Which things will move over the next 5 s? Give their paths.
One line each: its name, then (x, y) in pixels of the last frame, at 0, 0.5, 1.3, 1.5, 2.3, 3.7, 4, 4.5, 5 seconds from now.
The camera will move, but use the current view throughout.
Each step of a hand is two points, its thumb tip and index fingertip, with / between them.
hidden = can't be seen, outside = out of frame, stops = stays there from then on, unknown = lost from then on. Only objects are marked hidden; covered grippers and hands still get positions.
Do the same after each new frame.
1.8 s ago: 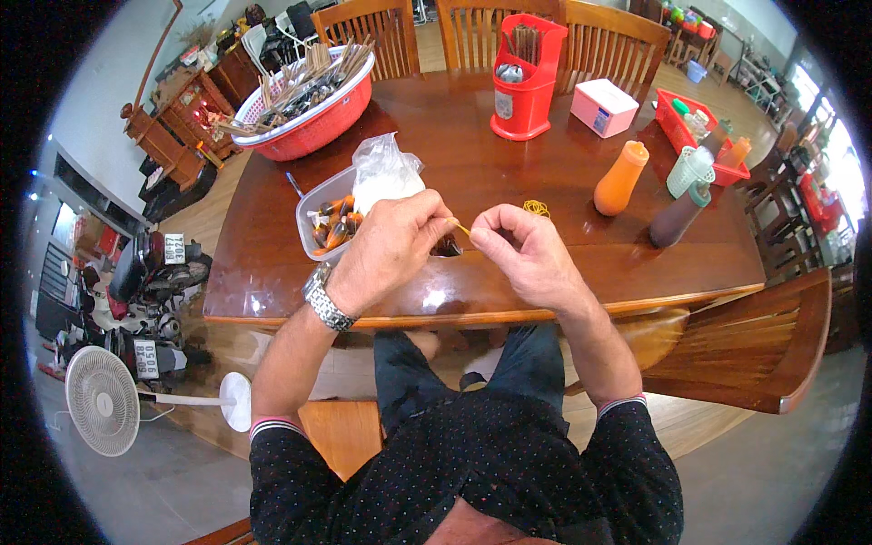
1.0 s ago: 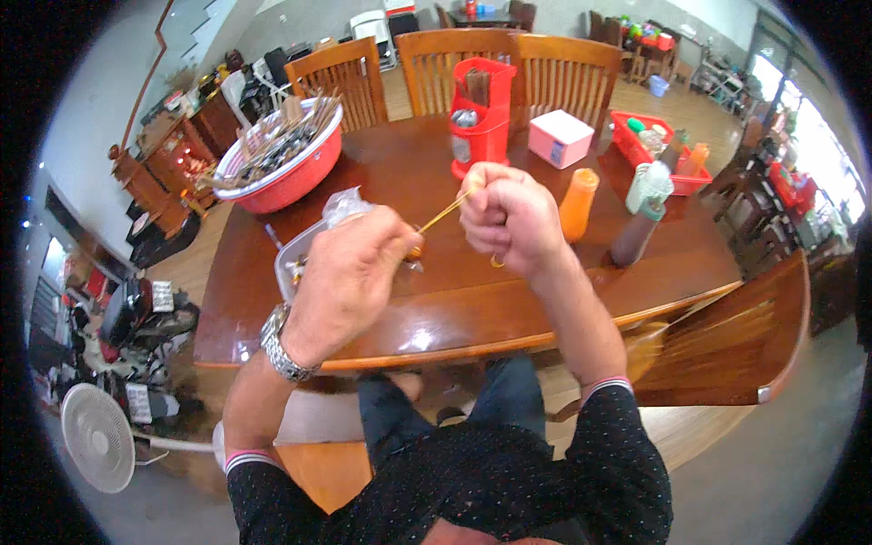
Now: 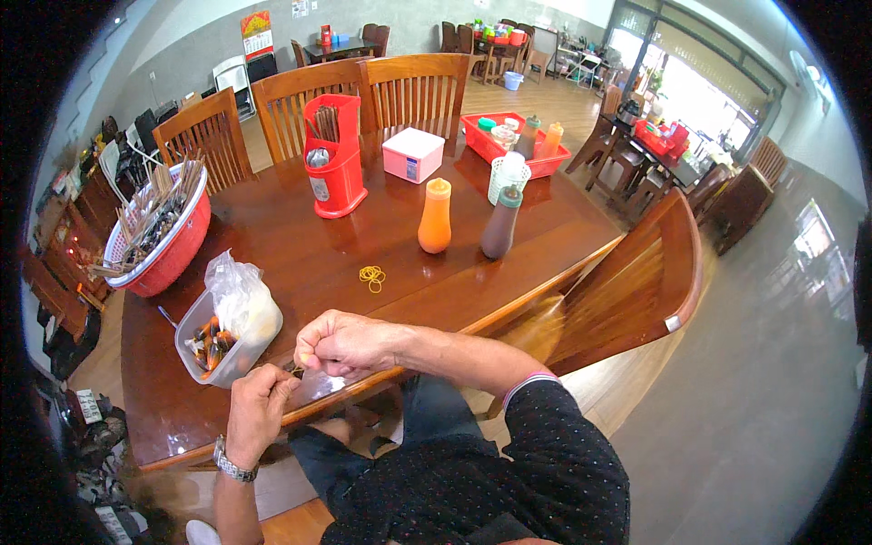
small filled sauce pouch: (293, 369) (296, 375) (302, 383) (296, 363) (312, 364) (301, 361) (306, 361) (305, 355) (305, 365)
yellow rubber band: (296, 369) (297, 372) (299, 375) (301, 374) (315, 350) hidden hidden (304, 372) (312, 367)
left hand: (294, 383)/(290, 387) (292, 384)/(299, 392) (284, 374)/(282, 376) (280, 368)/(276, 369) (291, 356)/(298, 355) (299, 373)/(295, 349) (307, 368)/(296, 356) (311, 359)/(297, 339) (304, 370)/(297, 353)
right hand: (317, 362)/(313, 370) (302, 395)/(300, 405) (316, 383)/(322, 382) (323, 389)/(328, 386) (331, 330)/(330, 337) (308, 382)/(282, 347) (327, 380)/(296, 349) (342, 403)/(316, 395) (335, 375)/(329, 371)

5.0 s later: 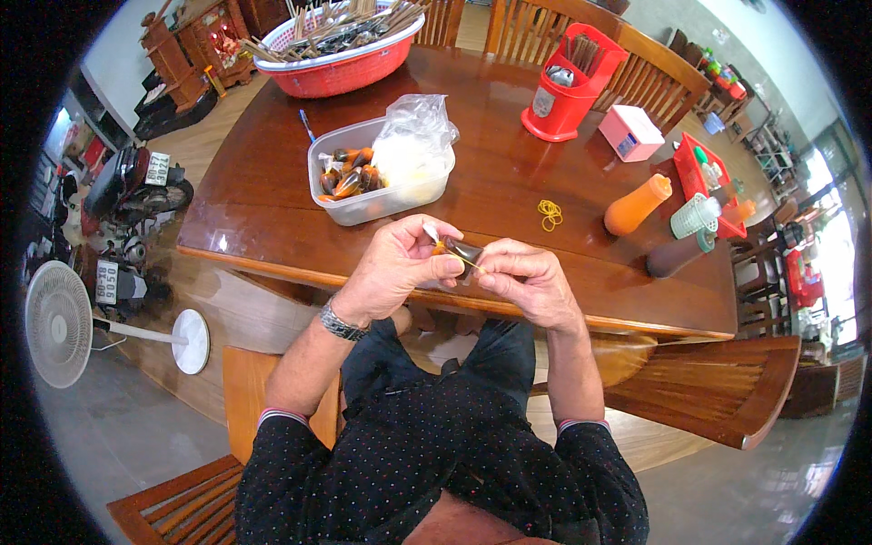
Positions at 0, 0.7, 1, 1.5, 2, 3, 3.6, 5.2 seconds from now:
small filled sauce pouch: (459, 253) (338, 132) (366, 154) hidden hidden hidden hidden hidden
small clear plastic pouch: hidden hidden hidden hidden hidden hidden (568, 168) (472, 225)
left hand: (457, 259)/(457, 236) (349, 142)/(335, 123) (368, 141)/(361, 128) (398, 110)/(401, 99) (351, 110)/(355, 103) (358, 109)/(363, 105) (505, 196)/(503, 171) (440, 210)/(439, 202)
right hand: (482, 282)/(476, 275) (525, 245)/(522, 242) (523, 247)/(520, 246) (519, 247)/(520, 245) (425, 150)/(422, 141) (423, 120)/(426, 112) (594, 155)/(586, 152) (491, 252)/(487, 250)

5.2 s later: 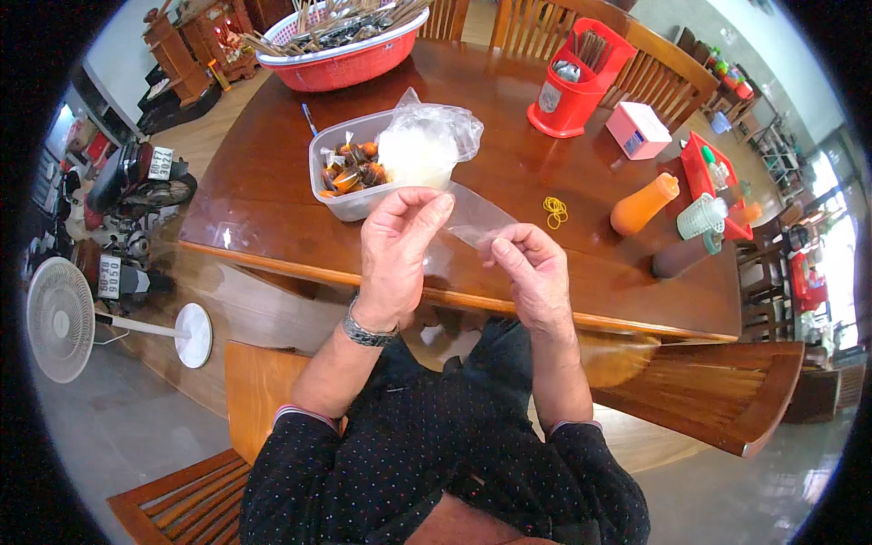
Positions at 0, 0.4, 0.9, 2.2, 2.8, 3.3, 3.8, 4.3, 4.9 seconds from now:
small clear plastic pouch: (474, 218) (477, 216) (473, 219) (478, 236) (479, 233) (468, 248) (465, 257) (476, 261) (474, 262)
left hand: (441, 203)/(441, 194) (440, 211)/(434, 209) (446, 214)/(438, 189) (478, 240)/(477, 233) (476, 243)/(467, 232) (483, 257)/(476, 240) (462, 239)/(463, 231) (471, 241)/(467, 237) (474, 250)/(469, 243)
right hand: (493, 245)/(490, 244) (504, 237)/(506, 234) (506, 235)/(506, 233) (486, 248)/(483, 241) (489, 270)/(496, 235) (493, 263)/(494, 246) (484, 272)/(484, 251) (492, 273)/(491, 250) (477, 285)/(475, 261)

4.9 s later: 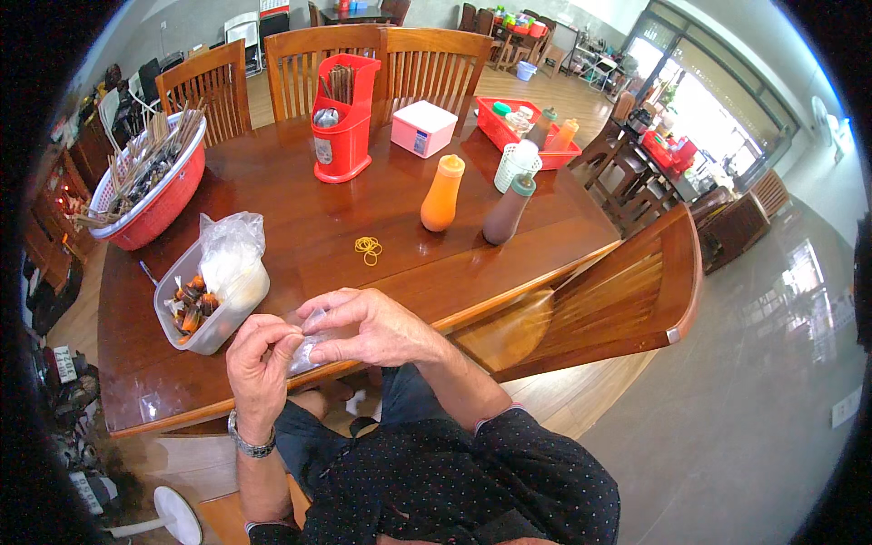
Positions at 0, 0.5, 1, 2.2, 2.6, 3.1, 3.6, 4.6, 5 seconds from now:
small clear plastic pouch: (305, 345) (312, 344) hidden hidden (292, 319) (281, 324) (264, 331) (290, 328) (294, 325)
orange squeeze bottle: (441, 195) (441, 195) (441, 195) (441, 195) (441, 195) (441, 195) (443, 180) (305, 262) (296, 261)
left hand: (299, 335)/(293, 332) (305, 331)/(290, 295) (296, 302)/(276, 279) (303, 301)/(285, 288) (309, 308)/(289, 298) (304, 308)/(281, 311) (288, 314)/(267, 317) (306, 322)/(290, 322) (313, 321)/(301, 317)
right hand: (317, 362)/(308, 342) (301, 317)/(288, 308) (284, 305)/(273, 306) (286, 322)/(286, 305) (288, 352)/(289, 319) (376, 250)/(384, 219) (420, 192)/(452, 171) (338, 263)/(291, 254) (330, 264)/(290, 252)

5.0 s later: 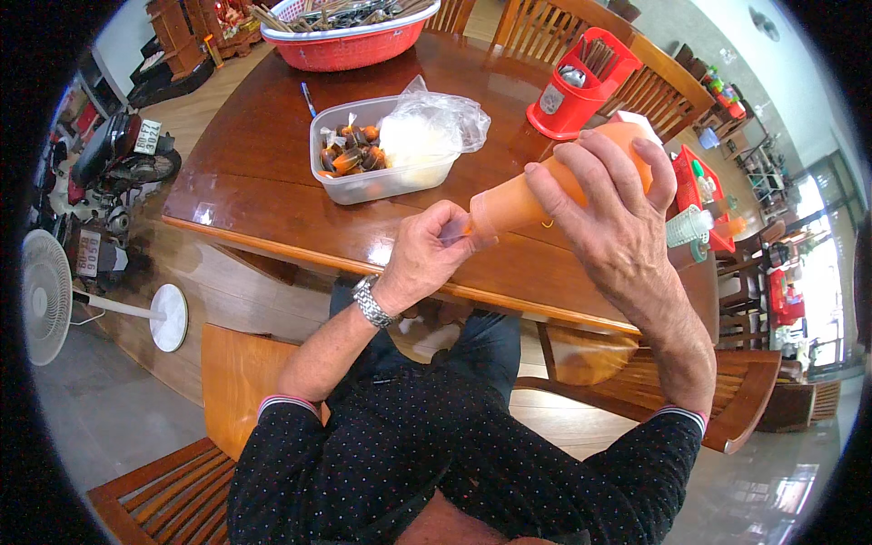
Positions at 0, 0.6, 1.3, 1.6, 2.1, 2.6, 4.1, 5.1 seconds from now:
small clear plastic pouch: (455, 232) (456, 229) (428, 231) (434, 242) (431, 242) (445, 238) (454, 246) (449, 234)
orange squeeze bottle: (553, 187) (556, 180) (616, 182) (628, 202) stops
dark sauce bottle with green cap: (669, 263) (669, 263) (669, 263) (669, 263) (669, 263) (670, 230) (545, 192) (550, 198)
left hand: (477, 240)/(466, 229) (475, 235)/(470, 219) (463, 227)/(438, 228) (468, 239)/(440, 238) (468, 240)/(444, 237) (476, 240)/(455, 237) (492, 248)/(469, 241) (487, 237)/(463, 231)
right hand: (566, 209)/(546, 175) (565, 206)/(546, 167) (595, 197)/(617, 176) (613, 195)/(634, 197) (656, 251)/(687, 277) (640, 228)/(684, 213) (563, 218)/(542, 183) (582, 212)/(560, 166)

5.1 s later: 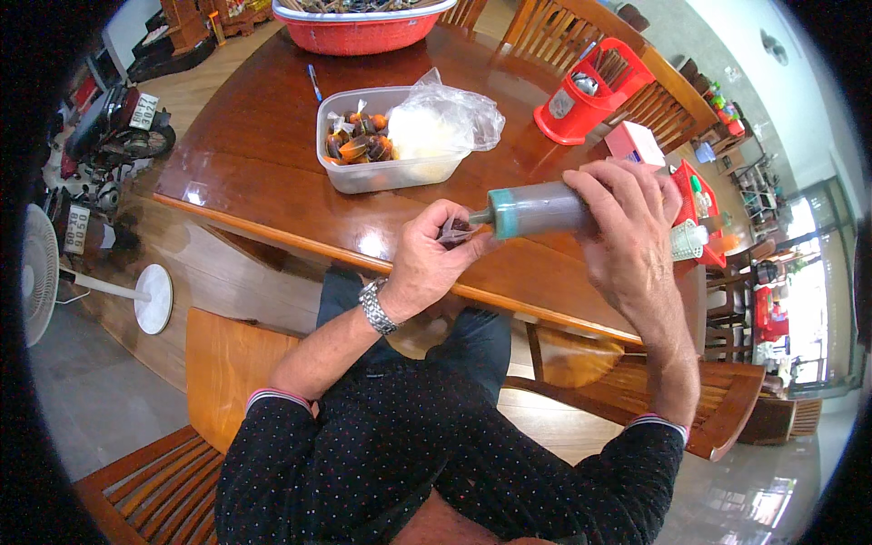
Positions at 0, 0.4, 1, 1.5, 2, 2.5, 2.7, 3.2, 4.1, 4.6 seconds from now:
small clear plastic pouch: (455, 232) (435, 224) (453, 234) (458, 251) (478, 234) (457, 243) (439, 239) (393, 229) (397, 201) (465, 200)
dark sauce bottle with green cap: (565, 206) (661, 266) stops
yellow rubber band: hidden hidden hidden hidden hidden hidden hidden (544, 223) (544, 228) (559, 210)
left hand: (494, 238)/(469, 229) (478, 231)/(454, 224) (498, 249)/(474, 236) (493, 269)/(484, 232) (473, 222)/(477, 200) (464, 251)/(463, 222) (450, 245)/(449, 236) (401, 213)/(388, 209) (387, 200)/(382, 187) (470, 188)/(463, 178)
right hand: (591, 221)/(577, 174) (653, 251)/(666, 255) (598, 255)/(612, 237) (480, 254)/(481, 240) (494, 229)/(491, 215) (466, 235)/(467, 234) (456, 241)/(455, 243) (548, 221)/(555, 225) (554, 228)/(551, 226) (565, 207)/(563, 204)

